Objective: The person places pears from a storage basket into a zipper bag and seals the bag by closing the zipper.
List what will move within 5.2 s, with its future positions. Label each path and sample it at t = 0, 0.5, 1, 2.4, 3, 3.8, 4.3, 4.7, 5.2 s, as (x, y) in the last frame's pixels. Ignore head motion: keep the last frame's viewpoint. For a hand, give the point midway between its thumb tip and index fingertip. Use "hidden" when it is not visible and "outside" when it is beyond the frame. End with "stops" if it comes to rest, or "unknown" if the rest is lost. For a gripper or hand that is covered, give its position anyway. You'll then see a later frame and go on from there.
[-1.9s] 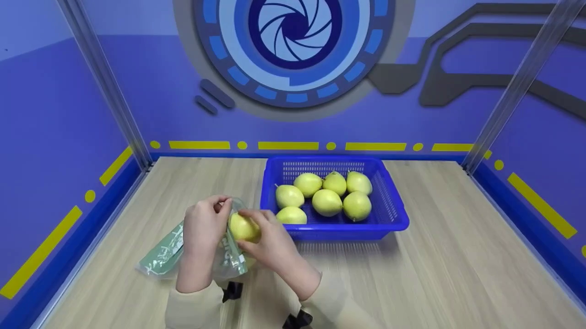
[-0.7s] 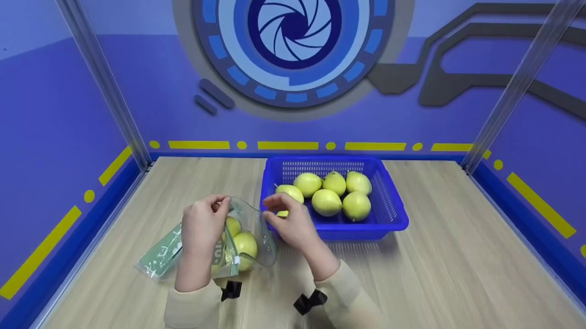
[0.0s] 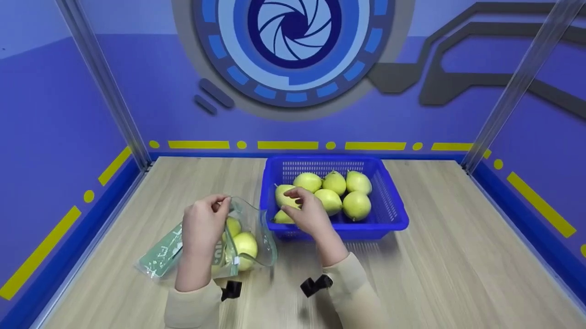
yellow-green pear: (284, 218) (284, 218) (287, 215) (291, 210) (290, 205) (253, 223) (248, 228) (237, 229) (229, 229)
right hand: (287, 204) (288, 212) (287, 217) (289, 209) (289, 201) (251, 224) (246, 228) (236, 231) (254, 220)

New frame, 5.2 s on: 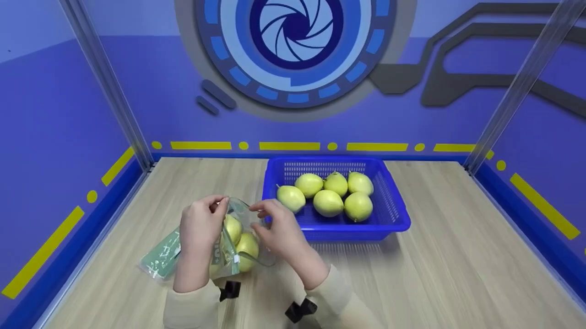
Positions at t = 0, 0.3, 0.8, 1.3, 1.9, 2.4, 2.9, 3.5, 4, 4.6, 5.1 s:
clear zipper bag with green monster print: (211, 247) (212, 245) (210, 240) (191, 210) (156, 204) (187, 230) (184, 245) stops
yellow-green pear: (231, 229) (231, 229) (216, 226) hidden hidden hidden hidden hidden hidden hidden hidden
left hand: (232, 203) (231, 203) (214, 194) (159, 156) (111, 134) (206, 171) (241, 202) stops
right hand: (255, 220) (275, 245) (268, 245) (241, 188) (212, 184) (250, 215) (273, 224) (272, 224) (282, 221) (316, 198) (348, 191)

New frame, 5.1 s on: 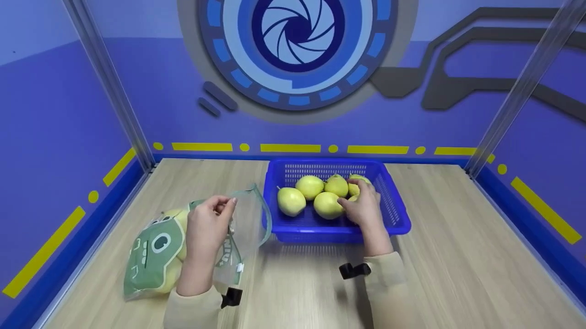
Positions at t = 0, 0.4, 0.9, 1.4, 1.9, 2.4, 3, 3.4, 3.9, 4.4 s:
yellow-green pear: (357, 206) (354, 209) (353, 208) (354, 203) (352, 186) (346, 177) (316, 179) (283, 197) (253, 221) hidden
right hand: (348, 193) (354, 200) (353, 209) (355, 204) (353, 187) (347, 179) (316, 181) (282, 200) (252, 224) (245, 230)

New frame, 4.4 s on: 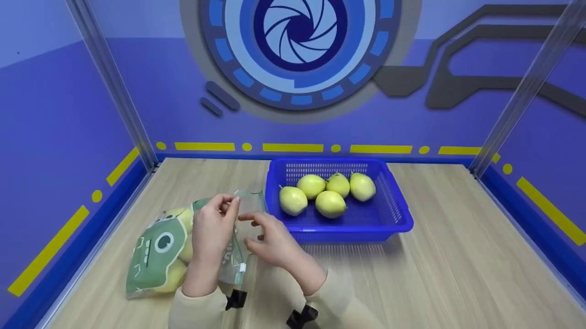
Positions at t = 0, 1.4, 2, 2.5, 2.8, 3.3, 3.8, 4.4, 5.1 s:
yellow-green pear: (331, 204) (331, 204) (331, 204) (326, 204) (327, 208) (325, 204) (322, 195) (317, 186) (292, 193)
right hand: (247, 230) (298, 197) (323, 195) (329, 204) (326, 212) (324, 207) (321, 195) (315, 185) (289, 191)

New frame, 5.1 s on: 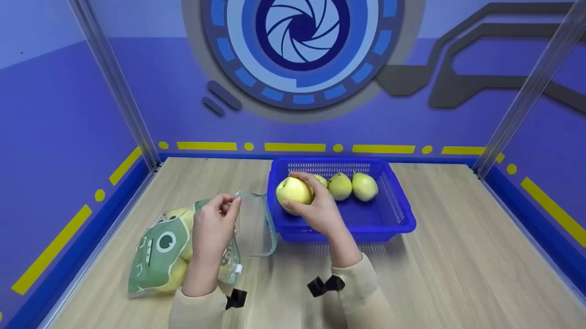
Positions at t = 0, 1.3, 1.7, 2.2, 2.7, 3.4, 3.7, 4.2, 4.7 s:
yellow-green pear: (294, 194) (248, 224) (245, 237) stops
right hand: (291, 191) (243, 224) (243, 225) (248, 220) (266, 204) (289, 192) (292, 193) (292, 197) (290, 209)

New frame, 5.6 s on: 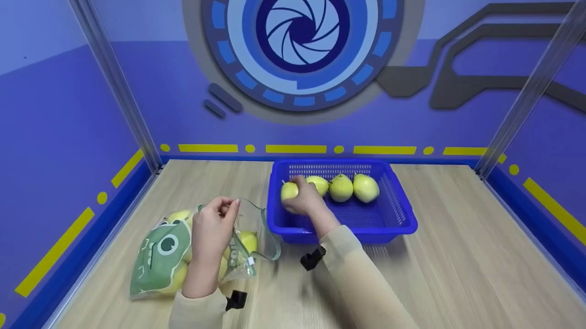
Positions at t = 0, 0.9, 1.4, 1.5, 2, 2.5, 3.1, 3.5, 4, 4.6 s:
yellow-green pear: (290, 195) (294, 193) (281, 200) (277, 203) (249, 221) (234, 229) (231, 241) stops
left hand: (241, 206) (241, 206) (239, 205) (237, 205) (225, 201) stops
right hand: (292, 196) (294, 192) (280, 199) (275, 202) (247, 221) (235, 230) (237, 233) (245, 225) (266, 208) (291, 192)

